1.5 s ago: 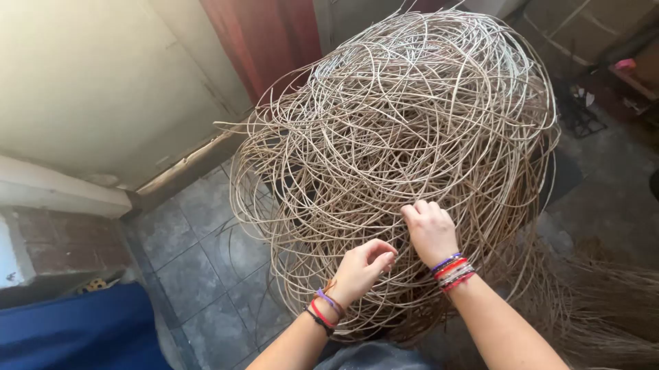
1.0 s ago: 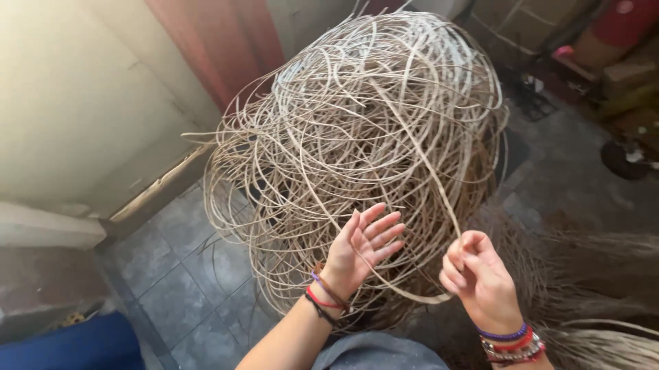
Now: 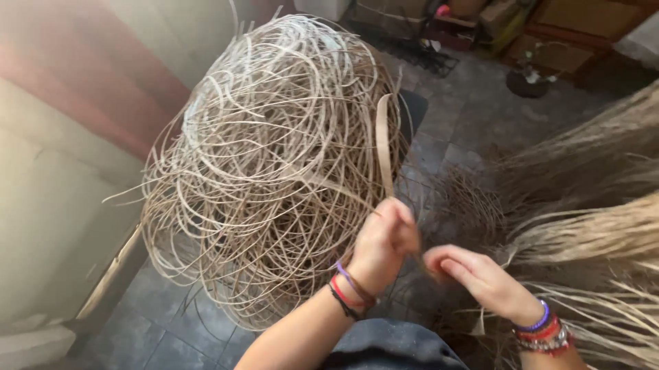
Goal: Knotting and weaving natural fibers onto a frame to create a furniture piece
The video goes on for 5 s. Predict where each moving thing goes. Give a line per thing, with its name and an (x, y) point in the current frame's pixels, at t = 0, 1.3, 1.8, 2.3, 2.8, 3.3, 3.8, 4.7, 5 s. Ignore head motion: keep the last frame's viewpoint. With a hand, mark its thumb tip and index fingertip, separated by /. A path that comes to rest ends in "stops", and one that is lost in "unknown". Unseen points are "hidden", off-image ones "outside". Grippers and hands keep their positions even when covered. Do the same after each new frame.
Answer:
long tan fiber strand: (391, 197) (557, 332) (577, 354) outside outside outside outside outside outside
left hand: (398, 206)/(406, 225) (583, 357)/outside outside outside outside outside outside outside outside
right hand: (442, 262)/(428, 268) outside/(582, 337) outside outside outside outside outside outside outside

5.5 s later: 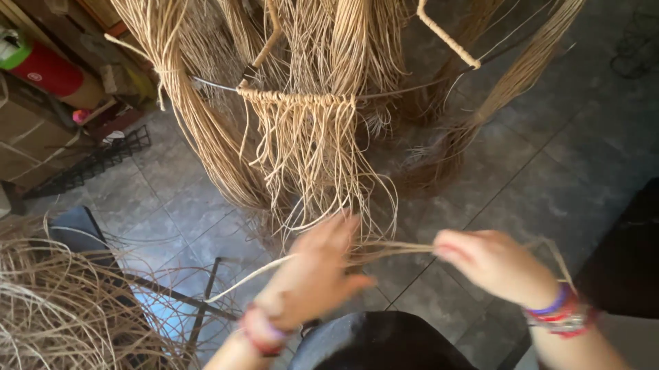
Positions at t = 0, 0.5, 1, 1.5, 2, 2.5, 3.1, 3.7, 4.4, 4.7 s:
long tan fiber strand: (404, 248) (412, 238) (402, 205) (422, 168) (427, 154) (432, 147) (412, 115) (440, 105) (422, 134) (426, 134)
left hand: (375, 282)/(357, 216) (382, 276)/(368, 231) (363, 224)/(366, 218) (401, 184)/(395, 189) (410, 162)/(408, 164) (400, 150)/(397, 131) (409, 140)/(405, 147) (432, 97)/(419, 88) (394, 150)/(406, 173) (434, 155)/(434, 155)
right hand: (440, 257)/(437, 257) (454, 236)/(453, 241) (445, 197)/(448, 207) (448, 155)/(444, 163) (459, 152)/(462, 154) (456, 124)/(444, 120) (426, 125)/(423, 93) (450, 115)/(444, 110) (435, 139)/(430, 139) (434, 139)/(424, 133)

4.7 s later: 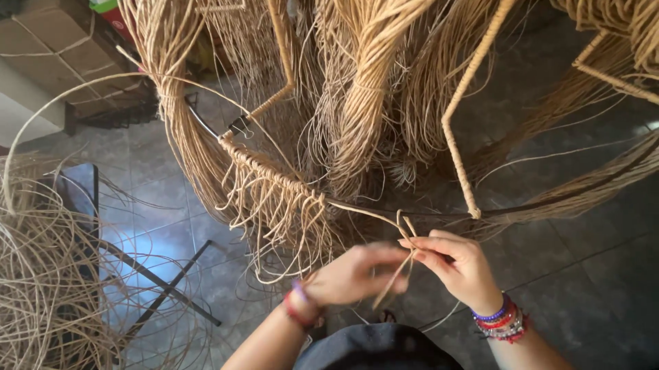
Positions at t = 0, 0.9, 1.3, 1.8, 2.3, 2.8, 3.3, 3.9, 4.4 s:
long tan fiber strand: (408, 245) (404, 246) (403, 241) (399, 242) (396, 234) (384, 222) (371, 229) (369, 217) (376, 234)
left hand: (403, 275)/(406, 272) (386, 300)/(380, 307) (407, 268)/(410, 266) (374, 289)/(372, 293) (402, 253)/(400, 277) (359, 260)/(386, 248) (346, 175)/(349, 204) (342, 151)/(358, 176) (348, 245)/(360, 267)
right hand: (413, 254)/(406, 242) (413, 251)/(402, 236) (408, 251)/(396, 234) (409, 249)/(401, 236) (405, 249)/(392, 232) (386, 258)/(383, 252) (387, 249)/(378, 244) (383, 258)/(372, 262) (384, 269)/(394, 262)

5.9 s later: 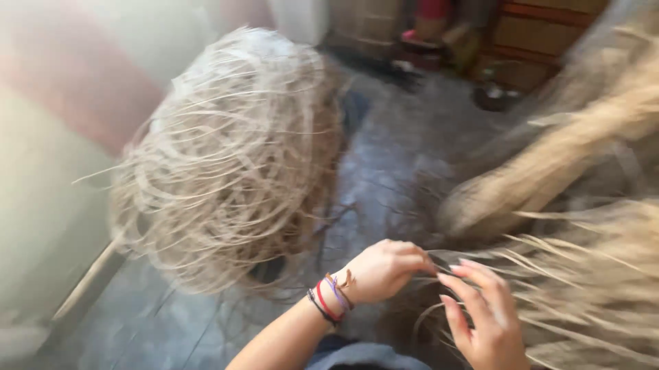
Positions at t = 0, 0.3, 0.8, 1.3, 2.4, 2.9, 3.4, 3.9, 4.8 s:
long tan fiber strand: hidden hidden hidden (259, 175) (300, 200) (297, 207) (324, 202) (323, 193) (318, 185)
left hand: (416, 267)/(436, 272) (289, 209)/(300, 207) (234, 192)/(236, 180) (245, 189)/(254, 184) (341, 260)/(340, 270) (261, 184)/(274, 183) (304, 186)/(312, 182) (321, 218)/(332, 196) (339, 223)/(339, 243)
right hand: (447, 298)/(444, 279) (314, 254)/(305, 229) (258, 190)/(249, 172) (264, 178)/(265, 175) (305, 206)/(300, 200) (335, 229)/(336, 247) (350, 223)/(346, 243) (344, 215)/(340, 232) (326, 197)/(321, 195)

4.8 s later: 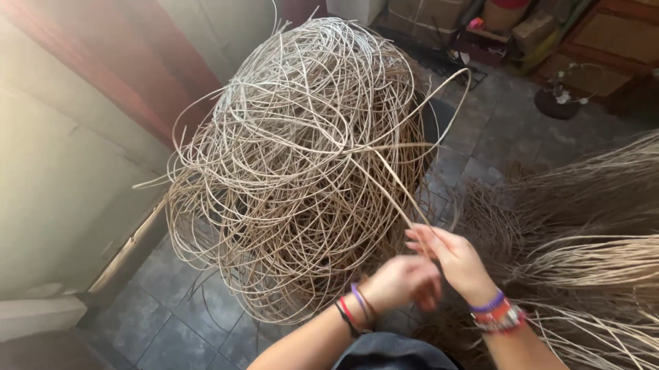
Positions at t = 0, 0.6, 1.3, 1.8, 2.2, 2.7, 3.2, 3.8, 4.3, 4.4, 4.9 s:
long tan fiber strand: (412, 218) (413, 233) (389, 207) (471, 253) (508, 310) outside outside outside outside outside outside
left hand: (440, 268)/(438, 291) (420, 252)/(425, 261) (396, 221)/(406, 233) (446, 261)/(459, 257) (524, 281)/(533, 303) outside outside outside outside outside outside
right hand: (423, 235)/(411, 227) (436, 263)/(422, 268) (439, 289)/(429, 267) (480, 274)/(462, 289) (505, 340)/(485, 334) outside outside outside outside outside outside

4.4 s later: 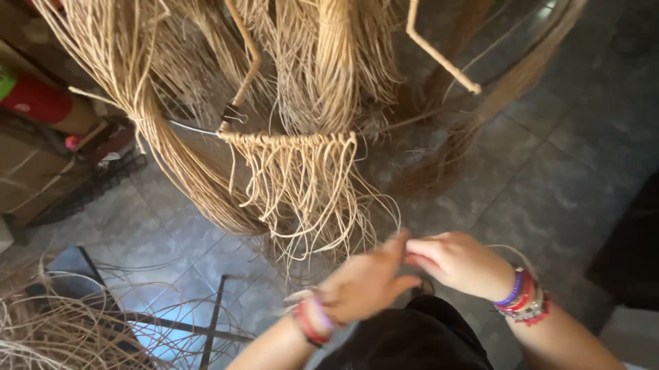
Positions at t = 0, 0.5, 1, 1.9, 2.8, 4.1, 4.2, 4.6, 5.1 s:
long tan fiber strand: (408, 252) (412, 210) (426, 191) (392, 106) (442, 134) (423, 159) (423, 157) (423, 164) (418, 164)
left hand: (412, 280)/(402, 238) (405, 236)/(391, 205) (425, 200)/(424, 218) (405, 169)/(395, 140) (434, 128)/(426, 128) (443, 190)/(443, 197) (439, 178)/(441, 197) (429, 215)/(436, 222) (426, 189)/(426, 201)
right hand: (413, 259)/(423, 265) (440, 202)/(444, 213) (447, 185)/(448, 190) (421, 104)/(412, 99) (448, 151)/(442, 142) (433, 164)/(426, 161) (434, 165)/(426, 162) (435, 164)/(428, 161) (430, 164)/(422, 162)

